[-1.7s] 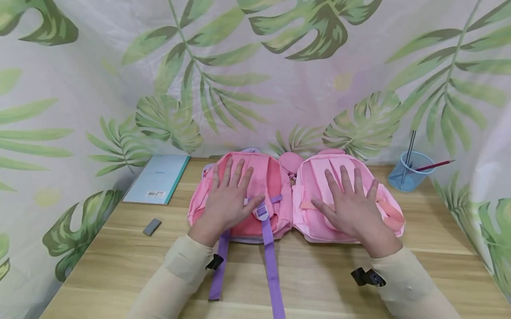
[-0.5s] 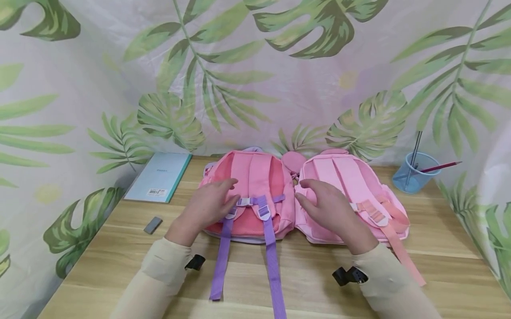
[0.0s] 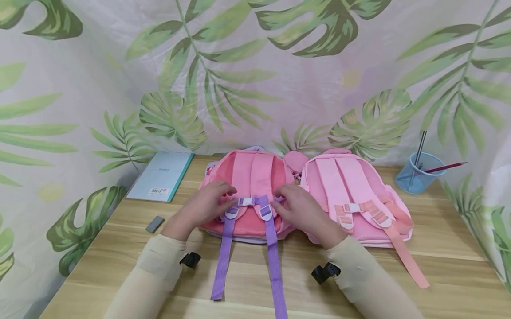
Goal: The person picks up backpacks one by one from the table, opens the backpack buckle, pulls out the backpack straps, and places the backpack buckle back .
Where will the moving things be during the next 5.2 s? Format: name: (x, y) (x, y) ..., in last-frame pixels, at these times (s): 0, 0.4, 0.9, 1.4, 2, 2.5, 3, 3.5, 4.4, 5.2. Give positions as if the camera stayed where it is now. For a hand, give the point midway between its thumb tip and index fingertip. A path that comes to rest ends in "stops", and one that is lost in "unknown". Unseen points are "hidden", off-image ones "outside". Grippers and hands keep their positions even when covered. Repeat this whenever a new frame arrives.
right hand: (264, 198) (248, 201) (241, 201) (241, 202) (242, 202) (243, 202) (243, 199) (245, 193) (252, 201) (243, 199)

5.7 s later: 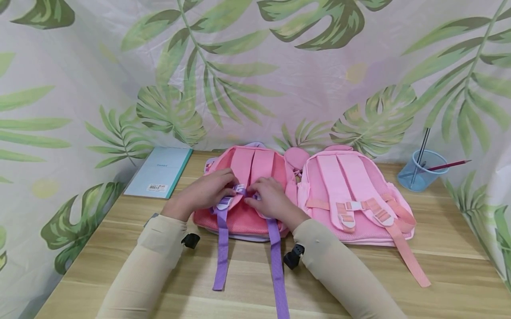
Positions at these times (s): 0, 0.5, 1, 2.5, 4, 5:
right hand: (237, 196) (236, 192) (236, 185) (233, 187) stops

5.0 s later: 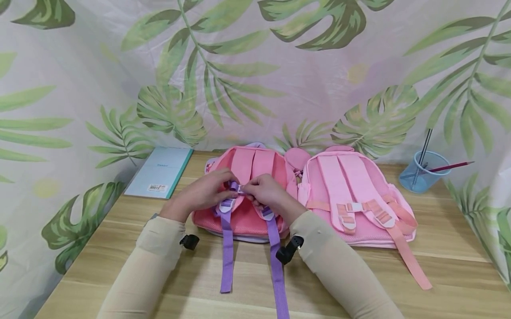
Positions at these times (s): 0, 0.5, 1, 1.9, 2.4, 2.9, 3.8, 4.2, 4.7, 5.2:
right hand: (233, 191) (235, 190) (235, 186) (238, 189) (235, 186) (238, 189) (238, 187) (239, 187) (240, 187) (241, 184)

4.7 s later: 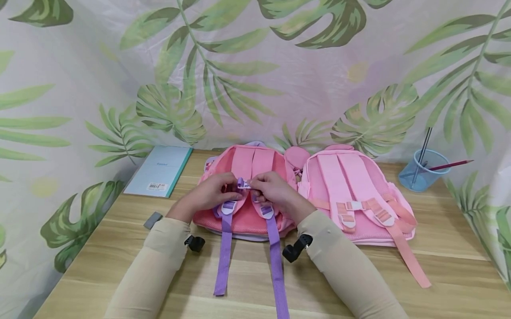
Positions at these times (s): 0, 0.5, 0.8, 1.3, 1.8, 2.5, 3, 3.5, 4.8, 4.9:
left hand: (231, 194) (232, 198) (232, 198) (234, 183) (233, 182) (234, 183) (233, 182) (234, 185) (236, 194) (237, 194)

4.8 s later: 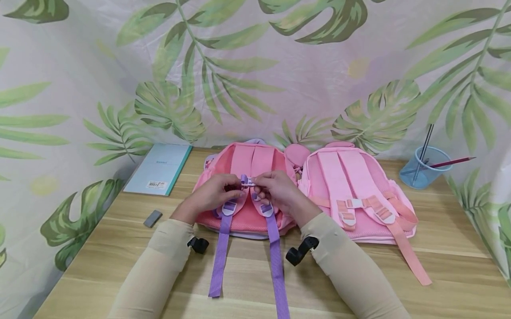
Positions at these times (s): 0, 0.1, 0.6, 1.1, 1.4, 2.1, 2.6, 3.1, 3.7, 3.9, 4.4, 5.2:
left hand: (236, 193) (236, 192) (237, 195) (236, 194) (236, 177) (237, 176) (237, 179) (238, 180) (241, 181) (241, 180) (241, 185) (244, 188)
right hand: (243, 182) (244, 181) (245, 175) (246, 175) (246, 176) (245, 180) (241, 181) (242, 182) (246, 180) (247, 181) (250, 180) (260, 181)

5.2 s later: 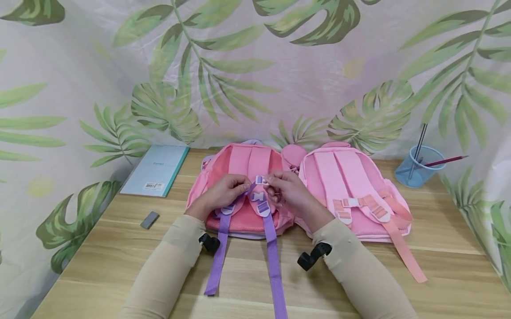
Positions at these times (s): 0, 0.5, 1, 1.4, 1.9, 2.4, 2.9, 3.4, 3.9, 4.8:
left hand: (241, 188) (241, 190) (242, 188) (242, 191) (244, 194) (244, 195) (245, 195) (249, 188) (275, 184) (323, 195)
right hand: (257, 181) (258, 182) (261, 180) (272, 187) (282, 201) (282, 202) (283, 202) (291, 195) (321, 188) (349, 199)

